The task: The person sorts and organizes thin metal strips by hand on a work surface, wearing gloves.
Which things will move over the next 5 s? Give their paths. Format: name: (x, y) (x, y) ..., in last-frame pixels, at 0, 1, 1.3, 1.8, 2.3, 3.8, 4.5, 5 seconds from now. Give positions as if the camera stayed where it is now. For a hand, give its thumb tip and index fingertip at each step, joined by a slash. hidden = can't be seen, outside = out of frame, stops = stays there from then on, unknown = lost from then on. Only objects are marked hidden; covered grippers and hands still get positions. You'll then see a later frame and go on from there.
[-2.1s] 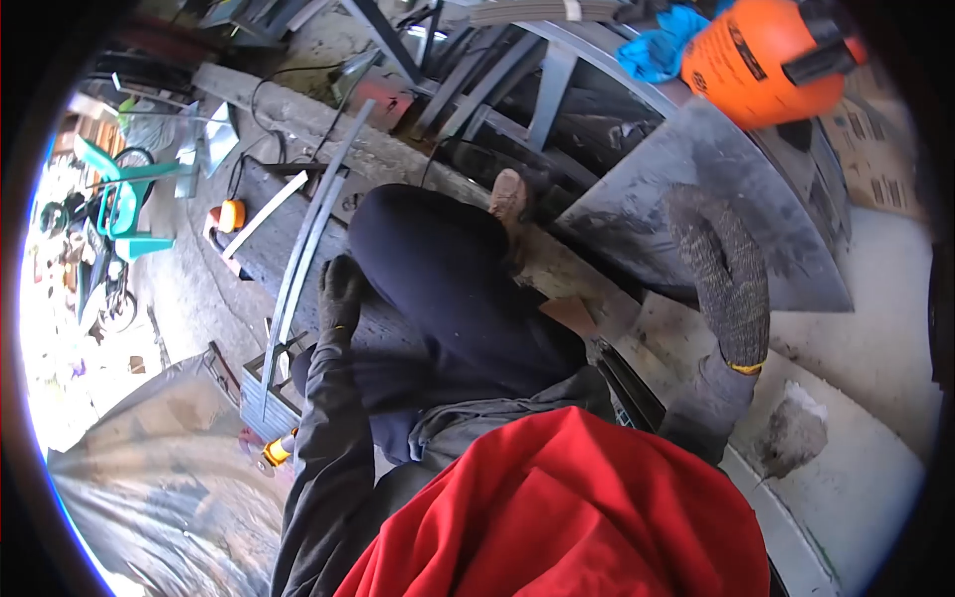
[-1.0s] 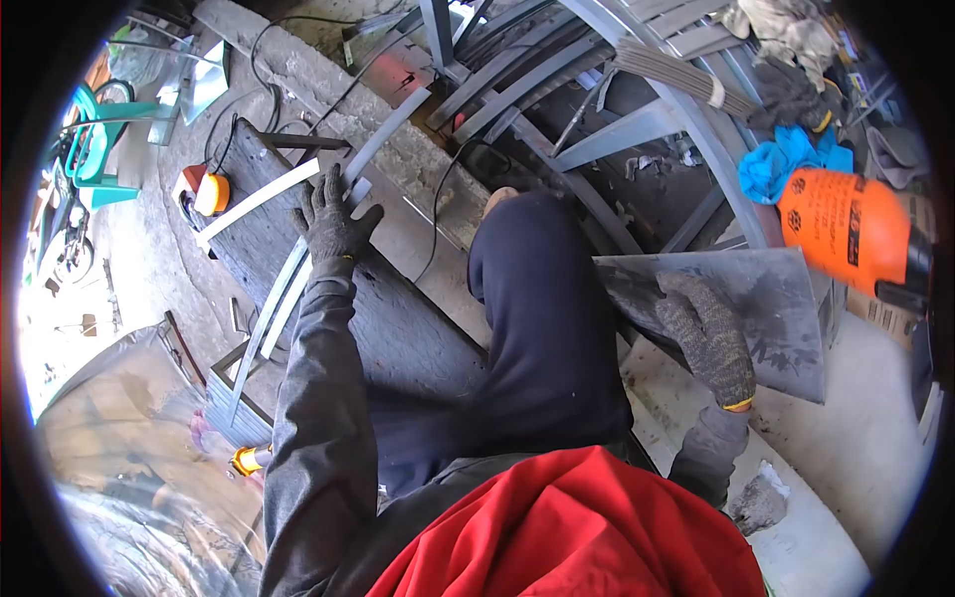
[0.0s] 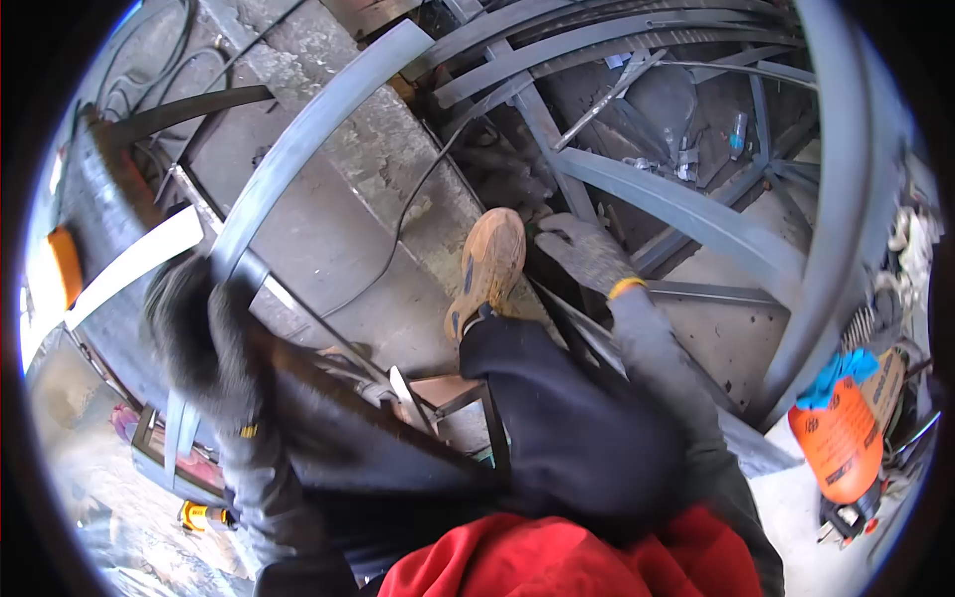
shiny metal tube: (609, 99) (609, 99) (571, 55) (544, 39) (537, 44) (521, 56) stops
right hand: (544, 243)/(551, 224) (558, 124)/(559, 130) (536, 90)/(531, 87) (509, 69)/(504, 63) (504, 71)/(507, 71) (563, 120)/(564, 117) (555, 117)/(570, 112) (564, 110)/(574, 110)

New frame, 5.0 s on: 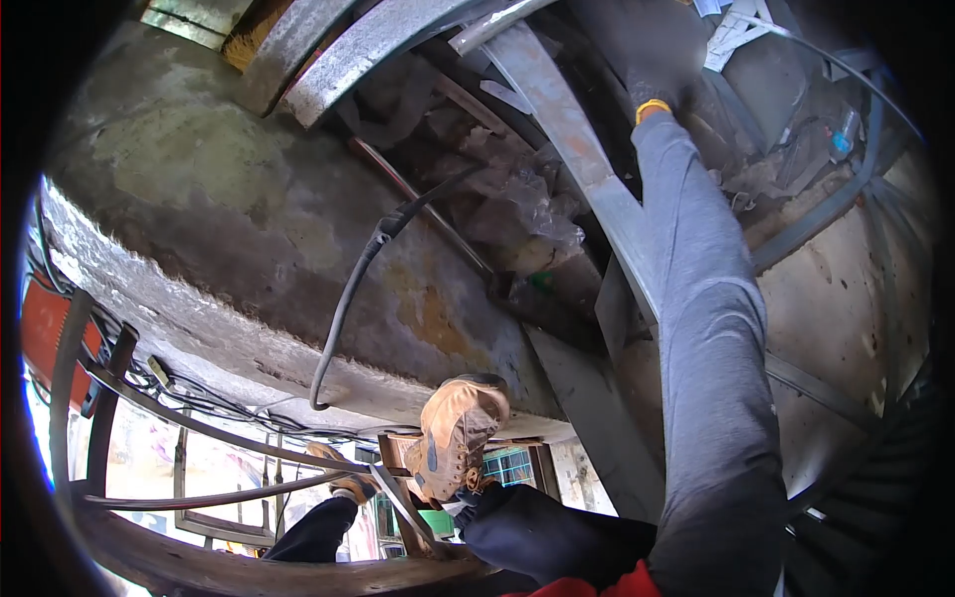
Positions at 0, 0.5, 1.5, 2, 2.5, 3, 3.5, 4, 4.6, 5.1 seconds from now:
right hand: (618, 70)/(635, 69) (632, 49)/(648, 45) (607, 38)/(647, 35) (602, 38)/(642, 33) (605, 33)/(635, 32) (601, 35)/(632, 37) (597, 27)/(622, 22) (597, 31)/(632, 31) (579, 36)/(606, 37) (599, 107)/(633, 103)

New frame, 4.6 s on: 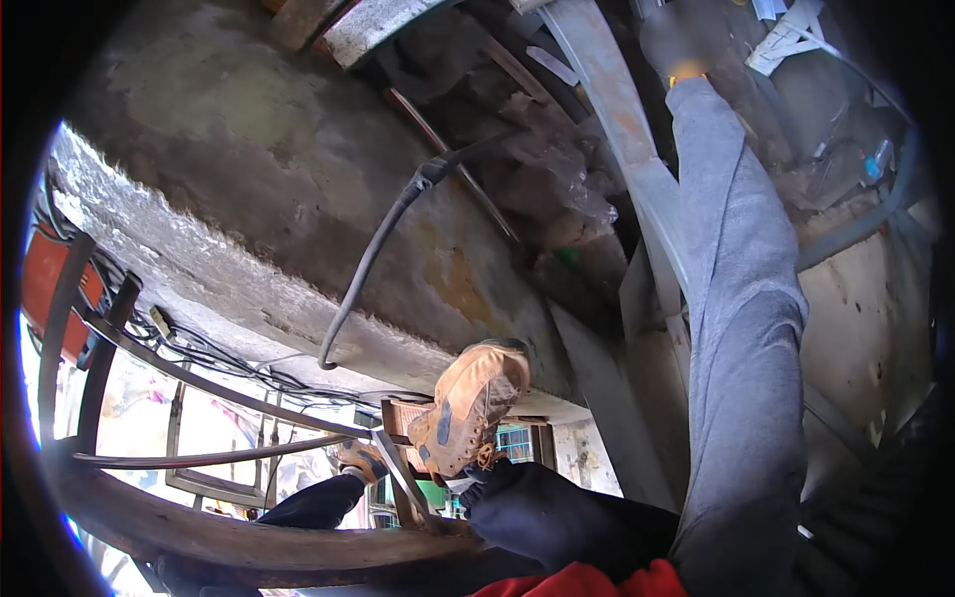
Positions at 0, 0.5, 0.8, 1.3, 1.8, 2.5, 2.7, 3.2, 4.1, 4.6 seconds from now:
bundle of thin metal strips: hidden (668, 60) (658, 73) (615, 141) outside outside outside (260, 596) stops
left hand: (366, 459)/(349, 442) (375, 484)/(351, 464) (339, 503)/(304, 485) (277, 532)/(220, 525) outside outside/(297, 591) (273, 575)/(267, 560) (230, 533)/(220, 510) (248, 527)/(239, 502) (247, 528)/(236, 508)
right hand: (631, 17)/(657, 23) (648, 89)/(681, 91) (647, 91)/(657, 105) (578, 180)/(564, 195) (390, 573)/(400, 583) outside outside outside outside outside

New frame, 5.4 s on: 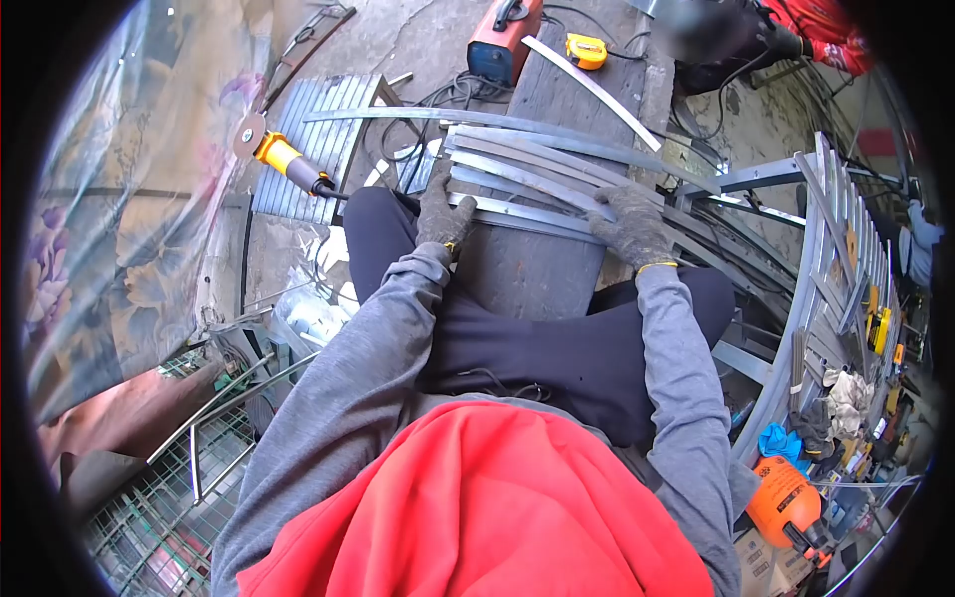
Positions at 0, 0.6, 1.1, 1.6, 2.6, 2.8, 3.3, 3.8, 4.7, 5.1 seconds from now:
bundle of thin metal strips: (540, 179) (555, 186) (568, 189) (557, 188) stops
thin flat metal strip: hidden hidden (630, 130) (602, 128) (586, 199) (538, 169) (626, 220) (674, 240) (652, 271) (656, 274)
left hand: (470, 200)/(444, 177) (518, 221)/(496, 177) (596, 230)/(584, 188) (594, 113)/(594, 122) (516, 142)/(520, 143) (425, 110)/(432, 108) (509, 208)/(530, 215) (531, 244)/(526, 221) (520, 269)/(526, 248) (524, 267)/(528, 251)
right hand: (596, 219)/(601, 197) (649, 199)/(653, 190) (677, 196)/(680, 194) (659, 208)/(663, 178) (633, 223)/(616, 233) (641, 230)/(626, 230) (758, 256)/(761, 239) (799, 278)/(803, 252) (757, 295)/(762, 272) (759, 283)/(764, 267)

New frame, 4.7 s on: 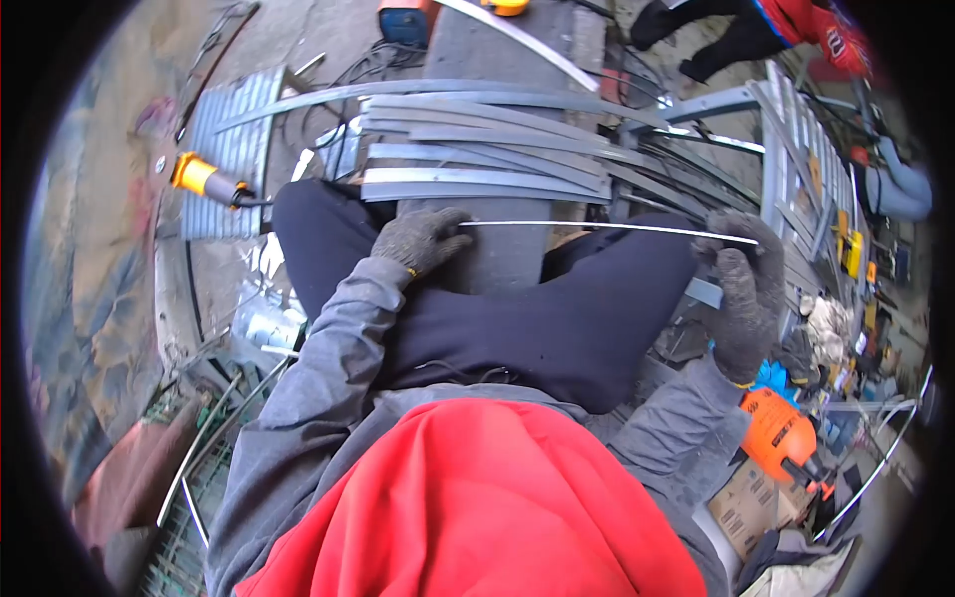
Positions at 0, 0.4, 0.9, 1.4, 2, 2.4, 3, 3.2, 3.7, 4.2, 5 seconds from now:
thin flat metal strip: (604, 225) (609, 227) (612, 224) (606, 215) (602, 221) (603, 219) (615, 192) (591, 144) (519, 156) stops
left hand: (461, 241)/(464, 216) (464, 237)/(466, 219) (465, 239)/(464, 220) (463, 231)/(460, 216) (463, 231)/(461, 216) (461, 233)/(461, 217) (472, 239)/(472, 224) (525, 269)/(525, 266) (520, 268)/(517, 267) (518, 266)/(513, 261) (436, 197)/(433, 168)
right hand: (730, 245)/(732, 218) (730, 230)/(733, 211) (725, 220)/(725, 200) (721, 212)/(724, 205) (722, 216)/(723, 210) (720, 217)/(726, 206) (612, 199)/(614, 185) (578, 154)/(562, 166) (502, 196)/(508, 200) (503, 198)/(514, 199) (505, 199)/(519, 196)

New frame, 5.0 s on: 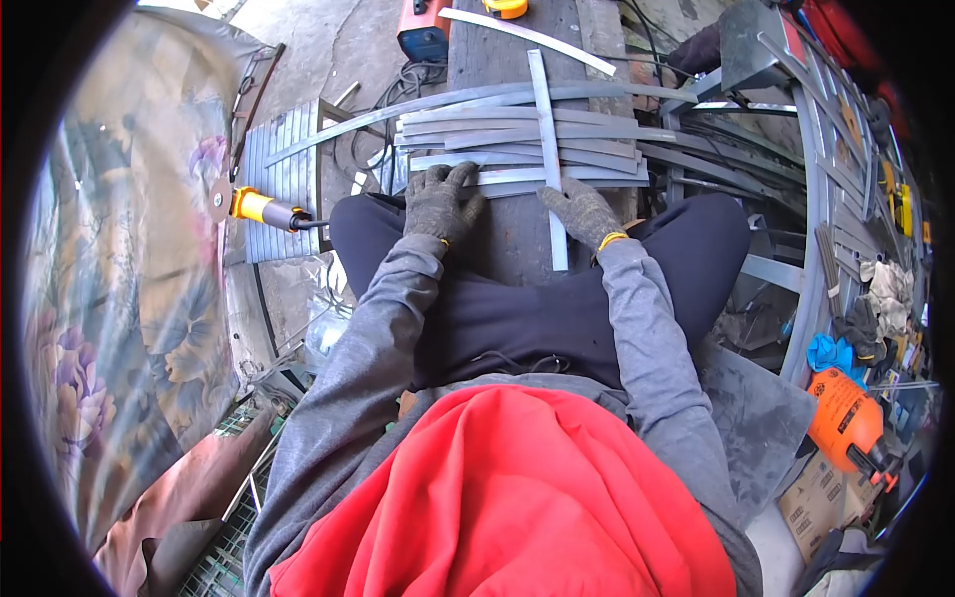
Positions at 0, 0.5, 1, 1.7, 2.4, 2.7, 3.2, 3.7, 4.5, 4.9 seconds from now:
thin flat metal strip: (551, 155) (550, 156) (573, 149) (728, 126) (650, 92) (616, 67) (522, 107) (503, 138) (505, 147) (511, 146)
thin flat metal strip: (522, 176) (522, 182) (525, 171) (554, 174) (504, 163) (514, 145) (497, 145) (496, 149) (490, 148) (506, 145)
left hand: (477, 199)/(470, 172) (481, 201)/(473, 184) (479, 181)/(468, 171) (472, 196)/(466, 171) (398, 175)/(379, 154) (367, 163)/(388, 155) (371, 158)/(396, 153) (378, 158)/(400, 153) (398, 159)/(414, 162) (378, 157)/(405, 153)
right hand: (543, 193)/(559, 190) (542, 196)/(559, 193) (561, 185)/(573, 190) (697, 155)/(685, 145) (634, 156)/(640, 158) (627, 146)/(642, 133) (579, 175)/(589, 162) (570, 200)/(581, 192) (563, 212)/(576, 185) (566, 212)/(584, 185)

